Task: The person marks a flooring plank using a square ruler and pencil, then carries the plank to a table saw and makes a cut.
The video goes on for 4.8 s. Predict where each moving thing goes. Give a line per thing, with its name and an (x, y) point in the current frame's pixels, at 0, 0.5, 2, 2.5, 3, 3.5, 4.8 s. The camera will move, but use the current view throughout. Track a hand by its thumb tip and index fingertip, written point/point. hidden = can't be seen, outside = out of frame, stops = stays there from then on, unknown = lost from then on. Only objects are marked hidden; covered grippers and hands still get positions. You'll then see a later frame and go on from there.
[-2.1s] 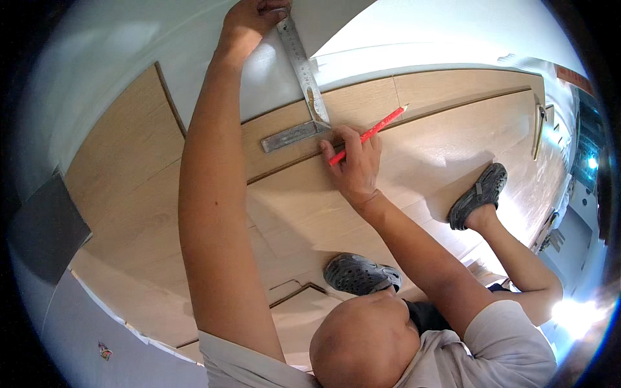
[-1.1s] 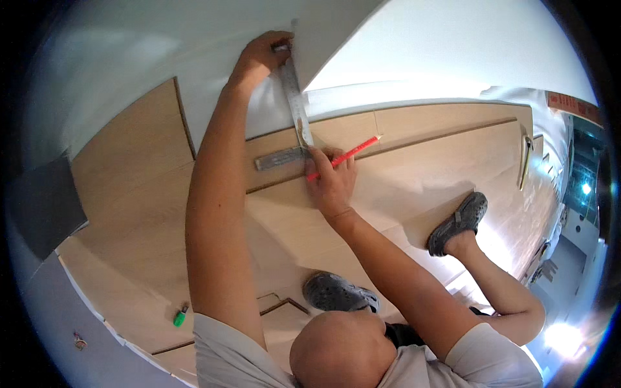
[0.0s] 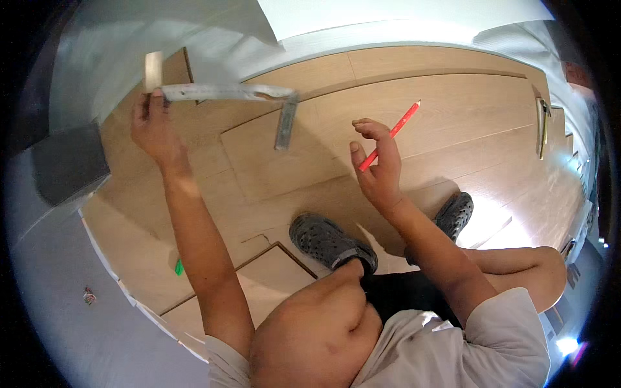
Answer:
metal square ruler: (247, 93) (359, 169) (341, 163) (342, 162) (339, 158) stops
red pencil: (391, 135) (386, 175) (376, 181) (376, 182) (375, 184) (376, 182) (348, 88)
small wooden block: (153, 72) (283, 102) (254, 126) stops
left hand: (161, 92)/(156, 87) (278, 118)/(273, 111) (334, 148)/(331, 123) (335, 149)/(330, 122) (334, 151)/(329, 122) (335, 152)/(328, 123) (338, 157)/(327, 124)
right hand: (353, 143)/(360, 124) (359, 182)/(367, 163) (352, 190)/(355, 176) (351, 189)/(355, 176) (351, 190)/(354, 175) (353, 187)/(355, 174) (340, 85)/(337, 95)

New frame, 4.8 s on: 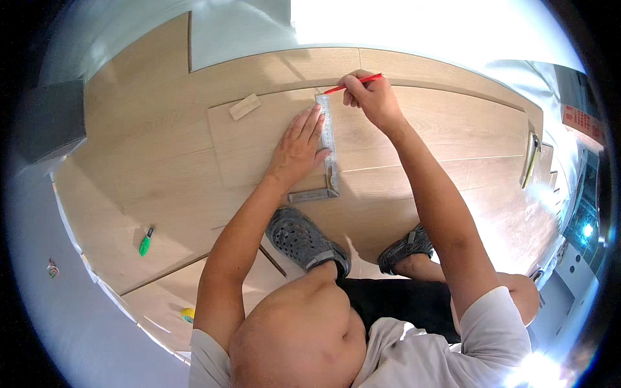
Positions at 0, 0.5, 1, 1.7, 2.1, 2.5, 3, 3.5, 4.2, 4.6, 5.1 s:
metal square ruler: (329, 153) (330, 152) (335, 164) (359, 170) (447, 158) (521, 205) (485, 221) (475, 231) stops
red pencil: (353, 83) (349, 87) (352, 169) (347, 155) (427, 144) (512, 206) (464, 231) (469, 218) (479, 191) (467, 194) (392, 184)
small wooden block: (244, 107) (244, 107) (244, 107) (246, 104) (237, 110) (194, 150) (181, 185) (188, 183) stops
light oak flooring plank: (175, 301) (175, 301) (175, 301) (175, 301) (175, 301) (175, 301) (175, 301) (201, 322) (189, 307) (182, 314) (221, 285)
left hand: (327, 153)/(322, 117) (326, 153)/(322, 117) (320, 148)/(320, 123) (261, 117)/(252, 98) (238, 123)/(231, 105) (194, 158)/(183, 143) (194, 190)/(175, 176) (262, 243)/(240, 228) (254, 236)/(245, 226) (222, 227)/(218, 231) (288, 133)/(272, 148)
right hand: (345, 79)/(339, 89) (343, 82)/(340, 91) (335, 186)/(343, 170) (331, 182)/(338, 169) (428, 171)/(426, 158) (502, 214)/(505, 206) (407, 240)/(404, 239) (462, 209)/(463, 208) (471, 194)/(473, 191) (460, 188)/(457, 179) (377, 196)/(366, 184)

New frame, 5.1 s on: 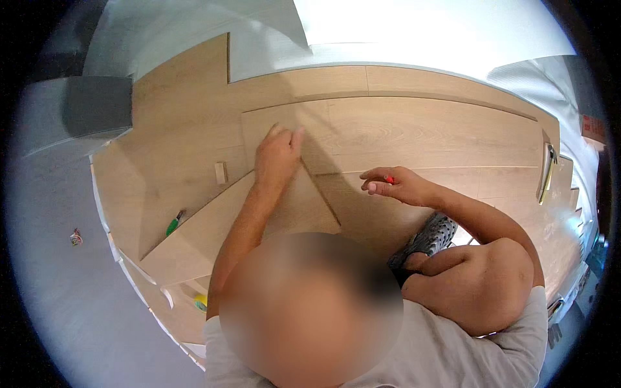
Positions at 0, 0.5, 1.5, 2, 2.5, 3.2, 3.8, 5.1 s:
red pencil: (389, 179) (460, 178) (503, 195) (515, 201) (492, 192) (494, 193) (487, 191) (491, 196)
light oak flooring plank: (228, 223) (346, 185) (403, 151) (386, 148) (386, 138) (387, 130) (409, 131) (433, 126)
left hand: (301, 132)/(289, 145) (217, 204)/(204, 202) (269, 200)/(271, 196) (285, 188)/(290, 193) (223, 183)/(212, 185) (222, 185)/(214, 181) (215, 190)/(208, 188) (216, 184)/(211, 182)
right hand: (373, 188)/(368, 181) (444, 177)/(446, 183) (511, 173)/(508, 177) (511, 170)/(506, 178) (497, 170)/(492, 176) stops

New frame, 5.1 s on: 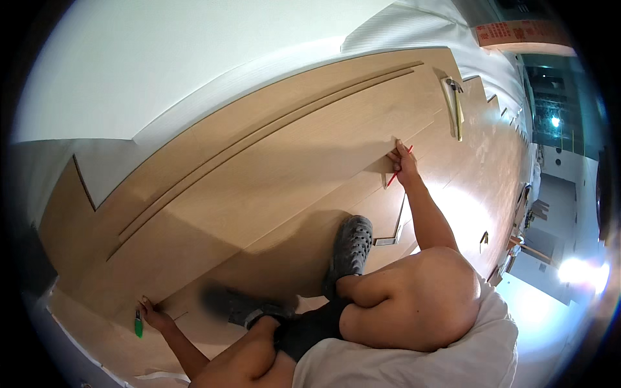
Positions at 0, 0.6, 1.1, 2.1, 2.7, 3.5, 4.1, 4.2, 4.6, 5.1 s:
red pencil: (399, 167) (397, 166) (405, 162) (408, 161) (318, 159) (189, 184) (194, 182) (190, 182) (263, 134) (377, 79)
light oak flooring plank: (272, 179) (266, 185) (243, 200) (243, 199) (243, 191) (239, 201) (237, 201) (245, 199) (261, 187) (280, 174)
right hand: (399, 140)/(394, 144) (399, 140)/(395, 143) (403, 138)/(396, 137) (400, 134)/(397, 143) (306, 137)/(318, 152) (185, 186)/(189, 182) (191, 182)/(196, 179) (187, 184)/(192, 180) (257, 133)/(261, 134) (378, 77)/(378, 82)

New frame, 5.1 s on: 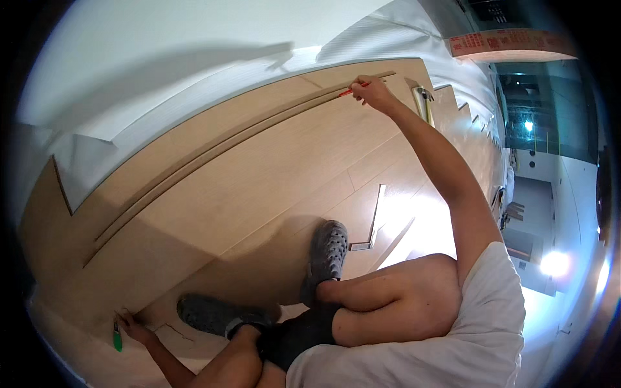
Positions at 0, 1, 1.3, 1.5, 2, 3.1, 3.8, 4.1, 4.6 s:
red pencil: (353, 89) (387, 171) (369, 198) (368, 200) (358, 221) (351, 200) (325, 183) (353, 176) (346, 195)
light oak flooring plank: (257, 184) (220, 207) (228, 242) (230, 255) (238, 271) (223, 296) (134, 323) (109, 382) (102, 322)
left hand: (124, 309)/(117, 308) (123, 316)/(120, 313) (149, 346)/(147, 345) (162, 351)/(161, 350) (150, 330)/(140, 328) (169, 307)/(162, 316) (184, 379)/(190, 383) (193, 380)/(192, 376) (141, 372)/(145, 369)
right hand: (355, 87)/(355, 92) (368, 148)/(370, 154) (364, 166)/(355, 176) (365, 168)/(361, 176) (344, 202)/(343, 206) (349, 168)/(339, 168) (317, 187)/(318, 189) (343, 180)/(346, 182) (345, 199)/(347, 199)

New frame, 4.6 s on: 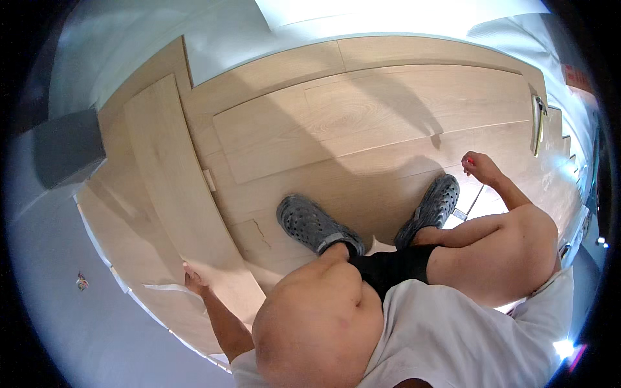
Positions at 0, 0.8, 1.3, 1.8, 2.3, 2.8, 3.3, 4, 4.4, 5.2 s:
red pencil: (469, 161) (462, 180) (464, 150) (466, 157) (558, 313) hidden hidden hidden hidden hidden
light oak flooring plank: (369, 108) (369, 108) (411, 94) (384, 97) (504, 185) (567, 291) hidden hidden hidden hidden
light oak flooring plank: (180, 199) (179, 173) (179, 173) (179, 173) hidden hidden hidden hidden hidden hidden
left hand: (189, 264)/(193, 262) (200, 208)/(197, 204) (226, 145)/(224, 147) (138, 159)/(157, 154) unknown
right hand: (467, 164)/(468, 165) (456, 177)/(456, 177) (457, 123)/(451, 135) (471, 125)/(464, 132) (577, 272)/(570, 285) unknown

